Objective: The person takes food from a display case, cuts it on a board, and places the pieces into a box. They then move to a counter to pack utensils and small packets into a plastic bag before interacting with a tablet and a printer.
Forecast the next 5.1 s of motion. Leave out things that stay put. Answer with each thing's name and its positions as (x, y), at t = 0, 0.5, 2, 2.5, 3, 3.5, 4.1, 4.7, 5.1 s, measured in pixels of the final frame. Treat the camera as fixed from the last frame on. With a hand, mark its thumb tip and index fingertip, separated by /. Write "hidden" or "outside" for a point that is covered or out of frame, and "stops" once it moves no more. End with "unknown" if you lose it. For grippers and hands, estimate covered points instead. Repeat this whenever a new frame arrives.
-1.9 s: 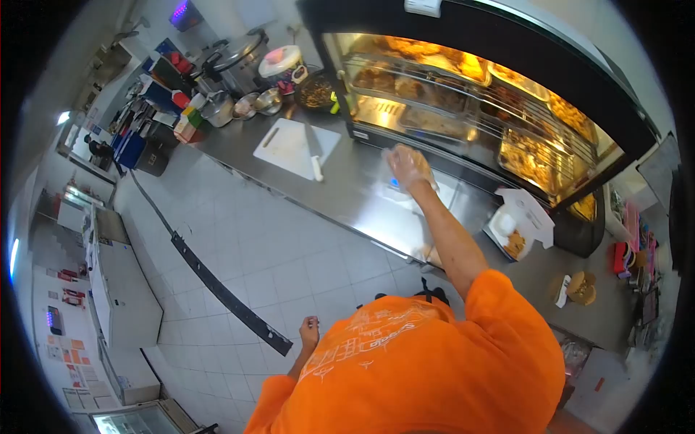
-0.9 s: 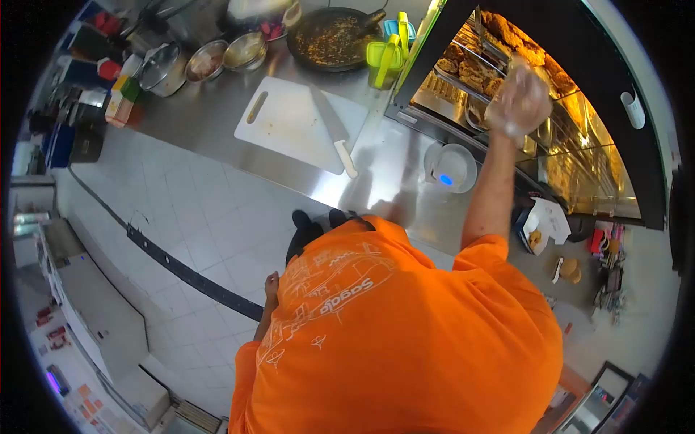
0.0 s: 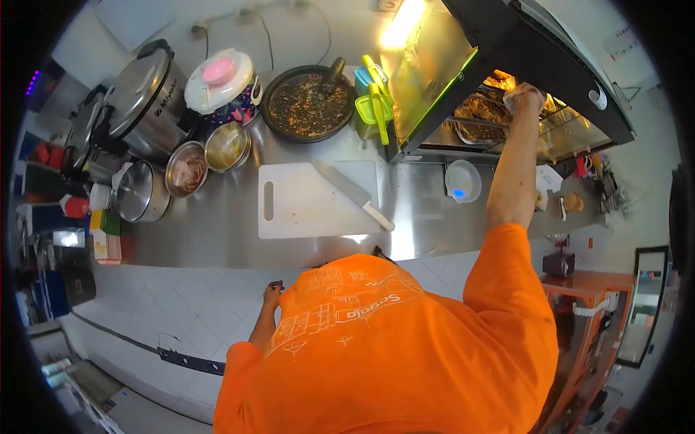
fried chicken cutlet: hidden (342, 198) (319, 203) stops
white-handled chef's knife: (355, 194) (355, 194) (320, 210) (323, 202) (329, 197) (337, 182) (349, 177) stops
left hand: (282, 281)/(279, 282) (265, 285)/(263, 287) (319, 167)/(317, 167) (325, 160)/(324, 161) (335, 156)/(333, 158) (316, 151)/(315, 149) (220, 290)/(216, 285) (133, 344)/(128, 349) (96, 319)/(93, 318)
right hand: (527, 63)/(530, 65) (357, 195)/(361, 191) (333, 221)/(335, 221) (337, 217)/(338, 213) (343, 211)/(343, 210) (354, 194)/(353, 190) (216, 252)/(188, 230) (104, 345)/(87, 321) (121, 289)/(125, 287)

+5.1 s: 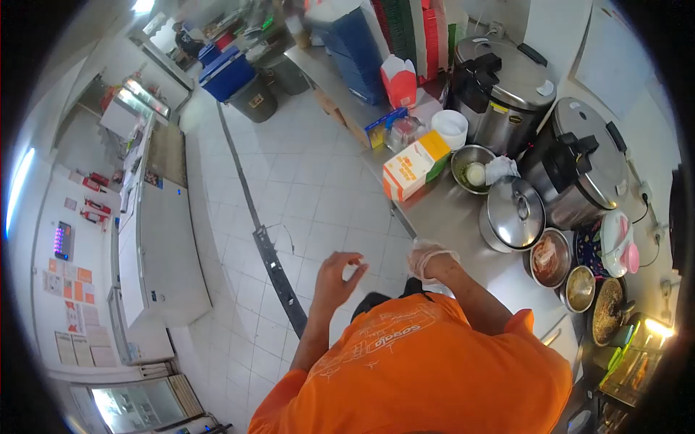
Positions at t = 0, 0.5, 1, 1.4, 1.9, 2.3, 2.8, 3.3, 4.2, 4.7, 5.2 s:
fried chicken cutlet: (556, 374) (556, 374) (556, 374) (556, 374) (556, 374) (556, 374) (555, 372) (561, 369) (548, 429) stops
white-handled chef's knife: (573, 375) (573, 375) (573, 375) (573, 375) (573, 375) (573, 375) (573, 375) (573, 375) (573, 375) (574, 371) (567, 398)
white cutting board: (561, 343) (561, 343) (561, 343) (561, 343) (561, 343) (561, 343) (561, 343) (561, 343) (561, 343) (549, 357) (544, 366)
printed clamshell food box: (416, 166) (416, 166) (416, 166) (420, 163) (498, 190) (540, 341) (537, 339) (553, 354) (563, 431) (568, 427) (568, 427)
left hand: (368, 267)/(363, 259) (399, 123)/(395, 111) (419, 163)/(437, 132) (421, 154)/(452, 139) (508, 201)/(514, 220) (536, 348)/(525, 368) (545, 339)/(533, 355) (556, 359)/(546, 374) (560, 427)/(556, 419) (544, 346)/(546, 333) (527, 368)/(530, 363)
right hand: (417, 265)/(419, 266) (440, 215)/(446, 218) (417, 242)/(422, 247) (415, 271)/(418, 276) (472, 374)/(476, 374) (533, 390)/(536, 389) (553, 382)/(574, 370) (566, 377)/(572, 370) (554, 433)/(560, 431) (566, 397)/(572, 392) (556, 421)/(556, 417)

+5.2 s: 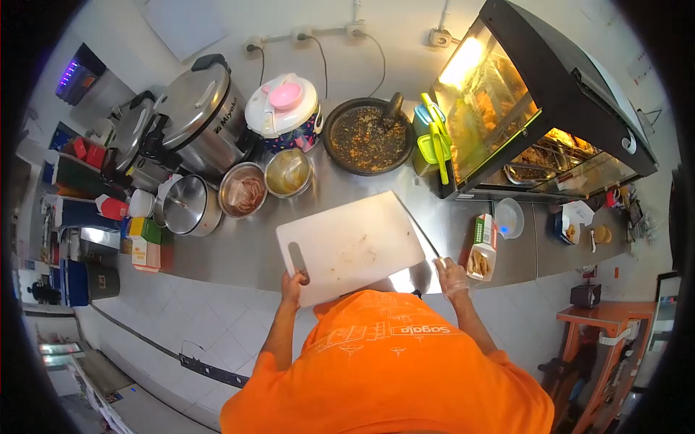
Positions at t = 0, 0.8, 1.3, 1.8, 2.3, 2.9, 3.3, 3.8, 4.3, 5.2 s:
white-handled chef's knife: (425, 235) (379, 159) (373, 154) (366, 187) (386, 233) (404, 218) stops
white cutting board: (351, 247) (323, 184) (323, 184) (274, 245) (369, 239) (389, 217) stops
sliding glass door of the display case: (597, 174) (597, 174) (597, 174) (597, 174) (597, 174) (597, 174) (597, 174) (597, 174) (592, 180) (525, 147)
left hand: (303, 275)/(302, 269) (317, 218)/(312, 215) (316, 220)/(311, 215) (225, 277)/(220, 265) (324, 253)/(325, 248) (286, 233)/(286, 232) (264, 277)/(267, 277) (302, 260)/(303, 258) (393, 248)/(392, 243) (471, 246)/(474, 233)
right hand: (439, 266)/(439, 260) (393, 184)/(393, 176) (380, 179)/(380, 172) (388, 217)/(394, 214) (410, 259)/(414, 250) (338, 243)/(337, 239) (325, 211)/(326, 202) (492, 175)/(496, 176) (565, 190)/(569, 175) (497, 207)/(503, 203)

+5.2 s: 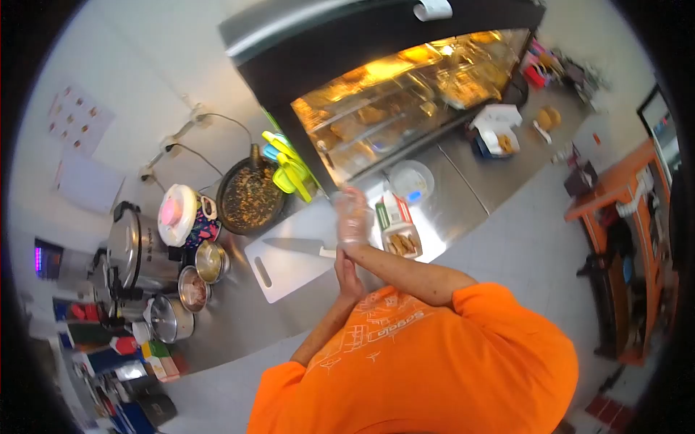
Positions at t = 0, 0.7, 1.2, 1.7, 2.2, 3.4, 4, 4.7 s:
fried chicken cutlet: (403, 244) (403, 244) (421, 255) (533, 214) (536, 145) hidden hidden hidden
printed clamshell food box: (397, 227) (398, 230) (416, 241) (527, 198) (531, 135) (541, 132) (555, 97) (560, 97)
left hand: (332, 255)/(340, 236) (265, 202)/(262, 196) (409, 243)/(404, 243) (526, 194)/(525, 198) (534, 127)/(525, 120) (551, 123)/(539, 122) (568, 102)/(562, 85) (564, 90)/(560, 93)
right hand: (334, 204)/(341, 194) (420, 230)/(420, 226) (441, 249)/(438, 248) (547, 207)/(543, 207) (544, 137)/(543, 133) (551, 124)/(545, 123) (567, 98)/(558, 92) (547, 73)/(546, 75)

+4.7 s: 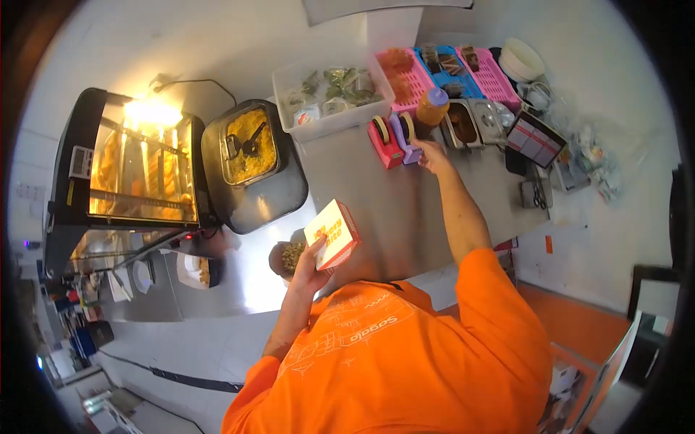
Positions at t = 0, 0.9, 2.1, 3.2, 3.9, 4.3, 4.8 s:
printed clamshell food box: (332, 234) (350, 206) (391, 213) stops
brown paper takeaway box: (289, 257) (289, 257) (295, 260) (296, 257) (310, 252) stops
left hand: (320, 236)/(328, 231) (337, 204)/(354, 202) (294, 289)/(279, 265) (288, 269)/(275, 244) (297, 261)/(293, 252) stops
right hand: (415, 142)/(414, 145) (359, 217)/(373, 216) (311, 284)/(300, 271) (302, 272)/(287, 248) (312, 261)/(316, 253) (310, 255)/(315, 251) (308, 255)/(314, 251)

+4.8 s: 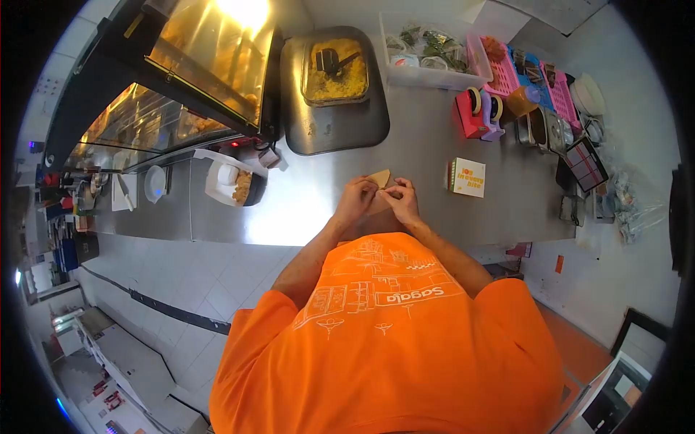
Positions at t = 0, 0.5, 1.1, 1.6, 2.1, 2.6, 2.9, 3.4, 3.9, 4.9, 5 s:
brown paper takeaway box: (378, 192) (378, 191) (379, 191) (378, 193) (373, 190) (491, 182) (501, 176) (476, 163) (470, 170) (470, 170) hidden
white paper receipt: hidden hidden hidden hidden hidden (389, 172) (480, 186) hidden hidden hidden hidden
left hand: (374, 190)/(375, 188) (374, 192)/(374, 187) (375, 192)/(375, 187) (371, 194)/(375, 182) (284, 158)/(268, 169) (384, 171)/(381, 163) (473, 191)/(475, 173) (465, 191)/(458, 164) (395, 209)/(386, 197) (345, 266)/(339, 263) (341, 287)/(334, 285)
right hand: (380, 193)/(386, 191) (380, 191)/(385, 188) (383, 195)/(385, 189) (383, 181)/(385, 179) (371, 207)/(383, 170) (497, 184)/(507, 179) (501, 177)/(520, 172) (472, 171)/(496, 156) (427, 61)/(431, 63) (402, 66)/(396, 60) (400, 66)/(397, 59)

